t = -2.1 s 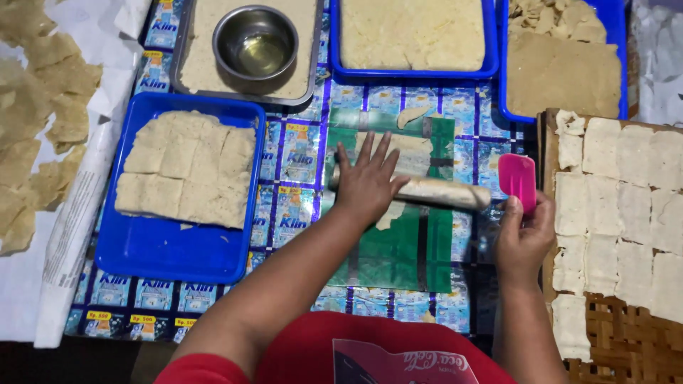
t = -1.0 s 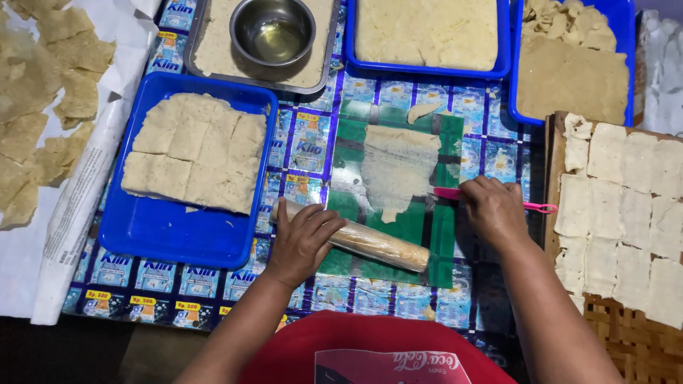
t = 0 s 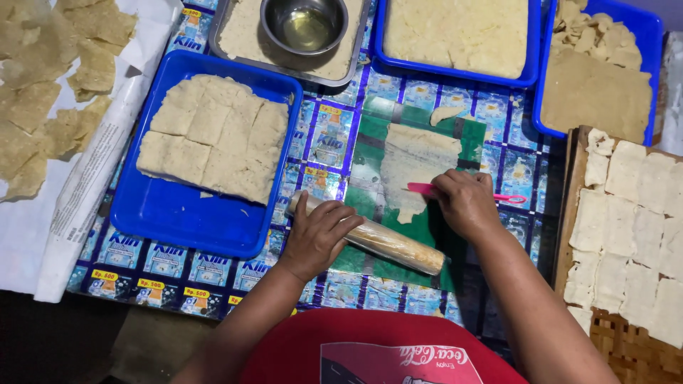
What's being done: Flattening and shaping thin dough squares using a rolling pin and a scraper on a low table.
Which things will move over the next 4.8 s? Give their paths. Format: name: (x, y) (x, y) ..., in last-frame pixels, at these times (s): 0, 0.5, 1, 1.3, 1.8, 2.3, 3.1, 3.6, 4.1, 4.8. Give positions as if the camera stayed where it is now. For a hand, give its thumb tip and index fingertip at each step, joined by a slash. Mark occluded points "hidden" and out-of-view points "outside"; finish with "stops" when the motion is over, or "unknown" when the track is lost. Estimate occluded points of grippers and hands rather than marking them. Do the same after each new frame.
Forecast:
wooden rolling pin: (367, 235) (365, 236) (362, 240) (361, 242) (352, 251) (351, 254) (348, 255) (349, 251) stops
pink plastic scraper: (443, 191) (411, 187) (463, 228) (447, 225) (420, 225) (420, 223) (462, 112) (475, 204) (453, 221) (456, 217)
small dough offcut: hidden hidden (404, 206) (404, 206) (400, 207) (410, 210) (429, 157) (441, 125) stops
left hand: (347, 237)/(362, 218) (345, 238)/(358, 219) (359, 256)/(358, 224) (358, 258)/(357, 229) (356, 260)/(351, 235) (356, 258)/(352, 236) (353, 254)/(348, 236) (354, 249)/(349, 231) stops
right hand: (436, 199)/(438, 194) (407, 196)/(405, 188) (465, 224)/(461, 231) (450, 221)/(444, 225) (419, 227)/(428, 236) (411, 223)/(413, 232) (466, 136)/(465, 107) (469, 206)/(477, 219) (453, 223)/(461, 229) (455, 221)/(462, 227)

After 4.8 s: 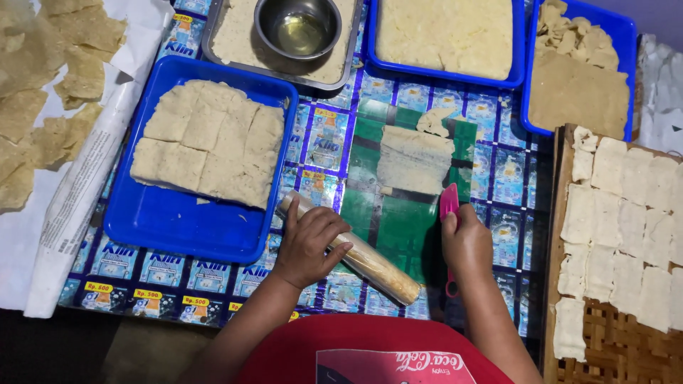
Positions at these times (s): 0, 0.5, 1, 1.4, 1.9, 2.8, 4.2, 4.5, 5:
pink plastic scraper: (449, 212) (447, 206) (451, 172) (424, 197) (370, 203) (393, 204) (471, 220) (461, 207) (464, 163)
right hand: (449, 217)/(455, 222) (446, 209)/(452, 214) (449, 173)/(455, 177) (422, 200)/(429, 205) (373, 221)/(380, 217) (393, 208)/(401, 213) (461, 231)/(462, 218) (451, 218)/(452, 205) (460, 174)/(459, 166)

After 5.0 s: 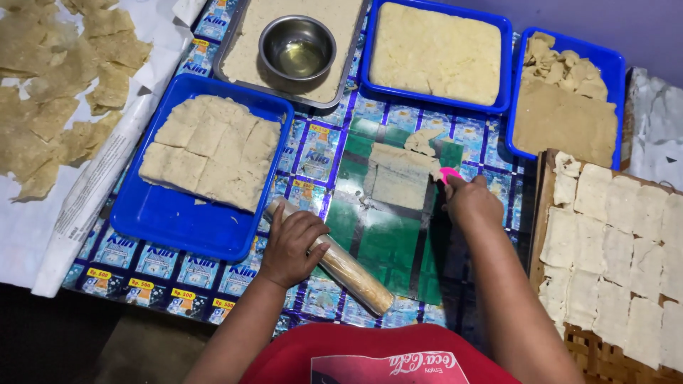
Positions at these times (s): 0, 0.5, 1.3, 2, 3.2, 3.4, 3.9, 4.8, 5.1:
pink plastic scraper: (451, 179) (445, 174) (367, 209) (365, 195) (421, 145) (456, 148) (459, 182) (436, 177) (411, 171)
left hand: (331, 244)/(328, 231) (329, 241)/(326, 230) (323, 242)/(322, 231) (321, 238)/(323, 230) stops
right hand: (447, 189)/(448, 182) (454, 181)/(460, 191) (377, 229)/(371, 211) (380, 215)/(375, 204) (431, 158)/(433, 151) (473, 164)/(463, 150) (467, 186)/(470, 184) (441, 181)/(442, 181) (420, 174)/(419, 173)

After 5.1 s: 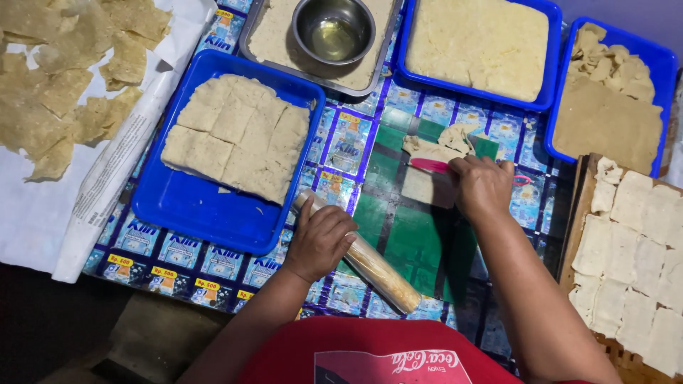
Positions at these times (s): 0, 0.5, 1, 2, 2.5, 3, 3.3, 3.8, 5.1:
wooden rolling pin: (357, 252) (355, 257) (365, 263) stops
pink plastic scraper: (445, 169) (472, 218) (469, 218) (457, 227) (455, 218) (432, 199) (438, 211) (437, 207) (430, 209)
thin rolled dough sheet: (429, 183) (429, 183) (429, 183) (433, 181) (441, 196) (426, 190) (432, 194) (426, 191) (414, 204)
left hand: (356, 236)/(355, 227) (357, 239)/(357, 238) (429, 207)/(431, 203) (461, 189)/(453, 201) (434, 176)/(433, 185) (424, 163)/(426, 180) (431, 167)/(428, 181) (423, 180)/(420, 174) (426, 197)/(425, 191)
right hand: (455, 173)/(454, 172) (470, 224)/(464, 233) (465, 224)/(457, 232) (456, 233)/(447, 241) (451, 223)/(441, 232) (424, 229)/(438, 216) (430, 233)/(439, 230) (430, 219)/(425, 224) (443, 219)/(430, 215)

